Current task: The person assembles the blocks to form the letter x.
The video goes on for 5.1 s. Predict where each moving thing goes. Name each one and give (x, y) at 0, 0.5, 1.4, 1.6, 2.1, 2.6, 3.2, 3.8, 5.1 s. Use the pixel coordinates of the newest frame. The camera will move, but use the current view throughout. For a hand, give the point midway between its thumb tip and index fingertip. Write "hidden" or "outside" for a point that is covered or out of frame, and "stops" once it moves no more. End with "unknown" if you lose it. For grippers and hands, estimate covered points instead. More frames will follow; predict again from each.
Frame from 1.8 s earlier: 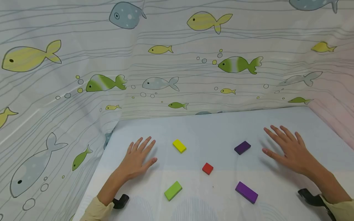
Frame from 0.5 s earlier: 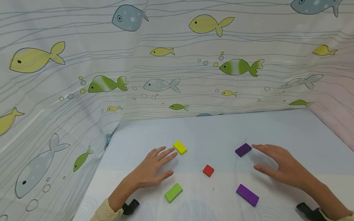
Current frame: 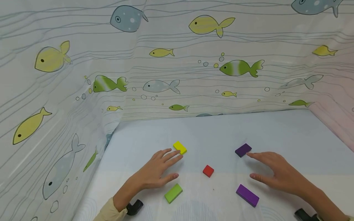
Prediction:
bright purple rectangular block: (247, 195) (247, 195) (247, 195) (247, 195) (247, 195) (247, 195) (247, 195) (247, 196) (237, 184)
left hand: (177, 166) (183, 168) (194, 180) (196, 183) (201, 188) (203, 189) (204, 189) unknown
right hand: (247, 167) (245, 173) (244, 189) (243, 192) (242, 195) (243, 200) (244, 203) (243, 203) (234, 191)

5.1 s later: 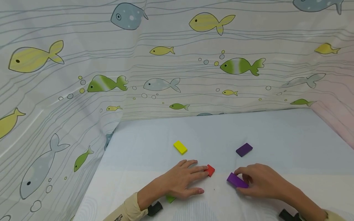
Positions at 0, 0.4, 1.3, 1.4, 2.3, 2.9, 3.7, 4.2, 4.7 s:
bright purple rectangular block: (238, 182) (233, 180) (225, 179) (224, 179) (221, 179) stops
right hand: (233, 185) (229, 182) (220, 181) (220, 181) (216, 181) (216, 181) (215, 179) (212, 182) (212, 183)

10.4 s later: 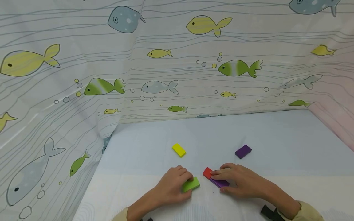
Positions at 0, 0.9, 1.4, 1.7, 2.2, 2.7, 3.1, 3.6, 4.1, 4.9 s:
lime green rectangular block: (191, 185) (199, 183) (200, 183) (201, 182) (203, 182) (203, 182) (203, 182) (203, 182) (203, 186) (203, 186)
left hand: (189, 187) (196, 186) (197, 187) (198, 187) (200, 187) (200, 187) (201, 187) (202, 183) (205, 185) (205, 189)

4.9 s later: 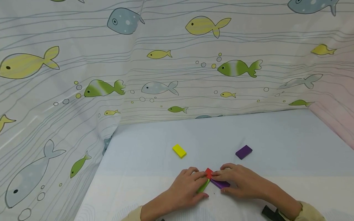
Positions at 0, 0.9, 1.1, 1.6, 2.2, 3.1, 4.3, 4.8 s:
right hand: (213, 185) (215, 180) (217, 177) (225, 167) (233, 159) (239, 156) stops

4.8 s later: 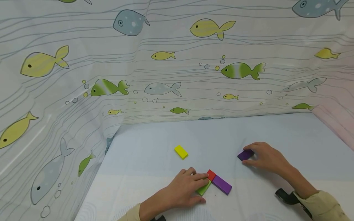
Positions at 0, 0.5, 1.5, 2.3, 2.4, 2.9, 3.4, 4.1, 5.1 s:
dark purple rectangular block: (246, 155) (243, 156) (231, 159) (223, 161) (222, 162) (219, 164) (218, 165) (217, 166) (216, 167)
right hand: (241, 158) (238, 159) (228, 162) (220, 165) (219, 165) (216, 168) unknown

